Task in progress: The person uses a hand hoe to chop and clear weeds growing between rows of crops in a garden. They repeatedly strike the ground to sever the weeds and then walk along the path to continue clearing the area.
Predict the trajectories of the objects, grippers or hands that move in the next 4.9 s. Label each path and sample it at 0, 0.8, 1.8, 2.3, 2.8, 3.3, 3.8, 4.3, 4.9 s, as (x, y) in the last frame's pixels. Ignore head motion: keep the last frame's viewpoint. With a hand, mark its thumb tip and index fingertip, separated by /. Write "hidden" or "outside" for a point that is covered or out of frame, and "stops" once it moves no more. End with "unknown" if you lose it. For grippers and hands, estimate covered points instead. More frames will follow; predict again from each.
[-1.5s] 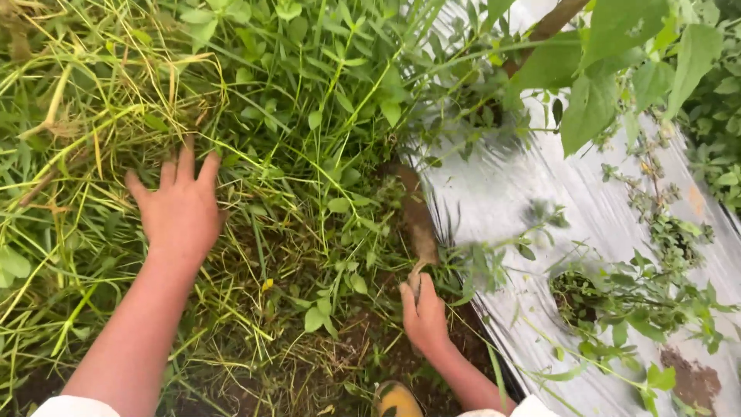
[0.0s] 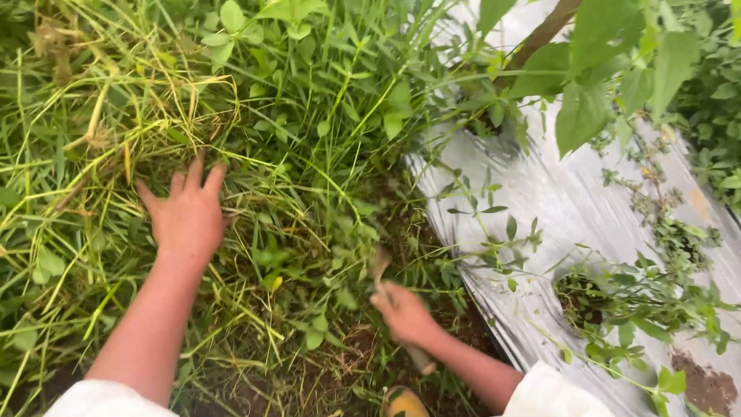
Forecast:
hand hoe with wooden handle: (380, 276) (400, 212) (366, 265) (381, 262) (367, 288) (398, 231) (370, 239) (355, 249) (352, 222)
left hand: (234, 223)/(224, 161) (190, 195)/(193, 151) (195, 202)/(197, 155) (197, 204)/(203, 158) (197, 206)/(204, 159) (198, 206)/(206, 167) (242, 198)/(234, 168) (381, 171)/(383, 167) (287, 166)/(256, 139)
right hand: (377, 297)/(373, 304) (391, 237)/(385, 243) (363, 284)/(366, 293) (373, 279)/(373, 289) (365, 310)/(368, 316) (377, 259)/(378, 265) (350, 246)/(362, 254) (339, 256)/(350, 250) (352, 245)/(350, 253)

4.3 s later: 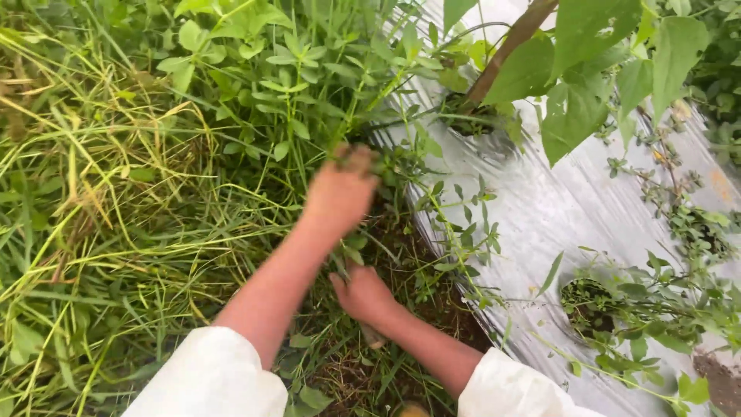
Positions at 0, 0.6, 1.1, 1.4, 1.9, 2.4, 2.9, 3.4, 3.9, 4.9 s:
hand hoe with wooden handle: (343, 269) (341, 237) (362, 226) (367, 227) (345, 263) (383, 211) (380, 188) (350, 215) (353, 202) (348, 278)
left hand: (362, 187)/(364, 181) (264, 189)/(231, 162) (251, 206)/(223, 171) (246, 209)/(218, 177) (244, 211)/(211, 179) (236, 219)/(205, 180) (239, 214)/(207, 181) (239, 218)/(207, 180) (240, 217)/(208, 179) (236, 240)/(207, 185)
right hand: (325, 280)/(339, 269) (342, 261)/(342, 268) (347, 251)/(345, 252) (352, 251)/(353, 259) (348, 284)/(350, 284) (370, 245)/(370, 248) (361, 218)/(363, 223) (346, 234)/(350, 243) (341, 225)/(341, 224) (348, 314)/(357, 311)

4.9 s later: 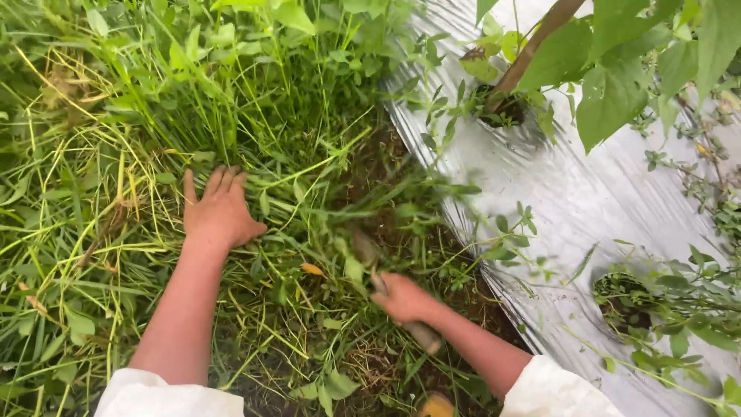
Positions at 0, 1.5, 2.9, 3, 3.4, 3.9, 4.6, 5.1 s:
hand hoe with wooden handle: (374, 269) (440, 262) (435, 271) (437, 286) (396, 298) (395, 257) (385, 247) (376, 272)
left hand: (269, 228)/(243, 175) (250, 229)/(243, 179) (260, 232)/(244, 176) (260, 232)/(244, 175) (255, 231)/(245, 179) (239, 227)/(248, 185) (236, 228)/(248, 182) (234, 230)/(242, 179)
right hand: (374, 303)/(383, 301) (420, 299)/(432, 292) (425, 313)/(422, 316) (425, 321)/(425, 326) (391, 324)/(394, 316) (386, 282)/(387, 284) (374, 272)/(375, 273) (380, 293)/(380, 291)

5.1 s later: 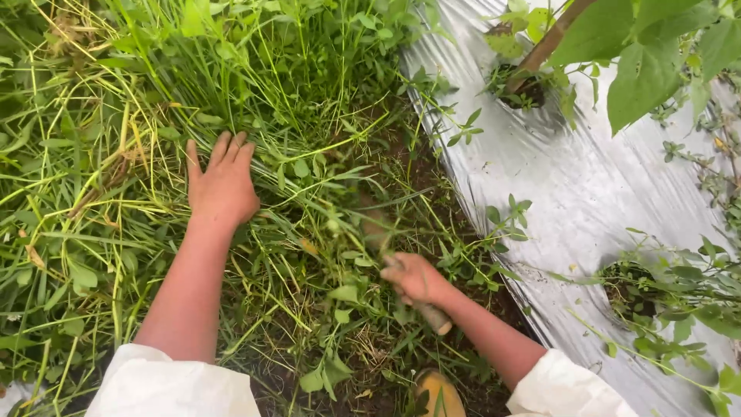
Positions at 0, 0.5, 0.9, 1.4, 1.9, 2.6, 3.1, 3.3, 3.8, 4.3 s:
hand hoe with wooden handle: (382, 249) (426, 287) (411, 390) (376, 267) (365, 295) (340, 225) (327, 112) (347, 180) (440, 267) (494, 251)
tangled bunch of cut weeds: (139, 156) (139, 156) (139, 156) (139, 156) (139, 156) (140, 171) (174, 151) (153, 153) (224, 150) (224, 150)
left hand: (241, 199)/(251, 146) (241, 199)/(249, 141) (257, 211)/(241, 164) (208, 269)/(195, 223) (229, 285)/(207, 233) (194, 259)/(161, 234) (139, 213)/(139, 211) (151, 222)/(144, 221) (315, 313)/(276, 242) (369, 295)/(404, 244)
right hand: (385, 270)/(385, 269) (430, 311)/(430, 301) (436, 403)/(446, 391) (384, 263)/(403, 261) (378, 293)/(385, 291) (351, 224)/(373, 218) (339, 123)/(362, 126) (374, 211)/(388, 199) (452, 311)/(459, 308) (489, 306)/(498, 288)

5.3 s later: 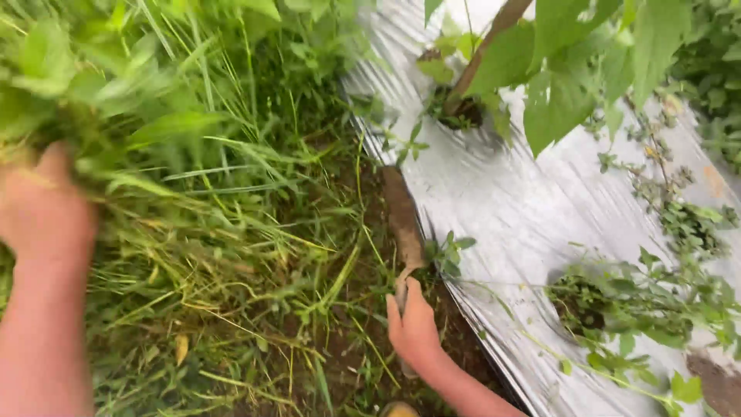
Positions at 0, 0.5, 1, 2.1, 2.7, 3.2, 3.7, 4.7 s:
hand hoe with wooden handle: (411, 261) (397, 269) (371, 278) (388, 314) (349, 378) (313, 312) (323, 327) (336, 261)
tangled bunch of cut weeds: (145, 197) (95, 211) (86, 225) outside stops
left hand: (78, 170)/(67, 163) (38, 203)/outside outside (300, 385)/(313, 342) (111, 354)/(115, 338) (56, 406)/(57, 385) (66, 398)/(73, 376) (157, 363)/(42, 350)
right hand: (387, 301)/(405, 278) (389, 301)/(387, 307) (361, 308)/(361, 315) (398, 352)/(408, 360) (372, 387)/(380, 377) (324, 307)/(347, 299) (336, 327)/(347, 306) (345, 259)/(360, 256)

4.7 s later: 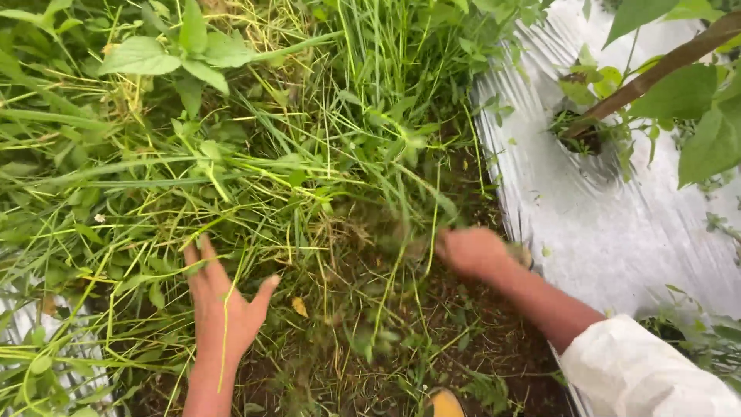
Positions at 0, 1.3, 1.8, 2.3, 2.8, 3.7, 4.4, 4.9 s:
hand hoe with wooden handle: (423, 243) (534, 89) (396, 149) (346, 114) (325, 263) (457, 256) (415, 276) (435, 244)
tangled bunch of cut weeds: (261, 180) (271, 127) (197, 101) (212, 79) (204, 97) (233, 94) (254, 107) (254, 107)
left hand: (279, 278)/(201, 237) (215, 165)/(208, 162) (184, 239)/(177, 209) outside outside (290, 197)/(223, 107) (249, 190)/(214, 126) (268, 229)/(194, 193)
right hand: (434, 243)/(445, 246) (581, 144)/(613, 149) (419, 199)/(430, 184) (360, 123)/(380, 126) (353, 216)/(363, 221) (444, 287)/(442, 287) (417, 292)/(419, 300) (416, 269)/(415, 277)

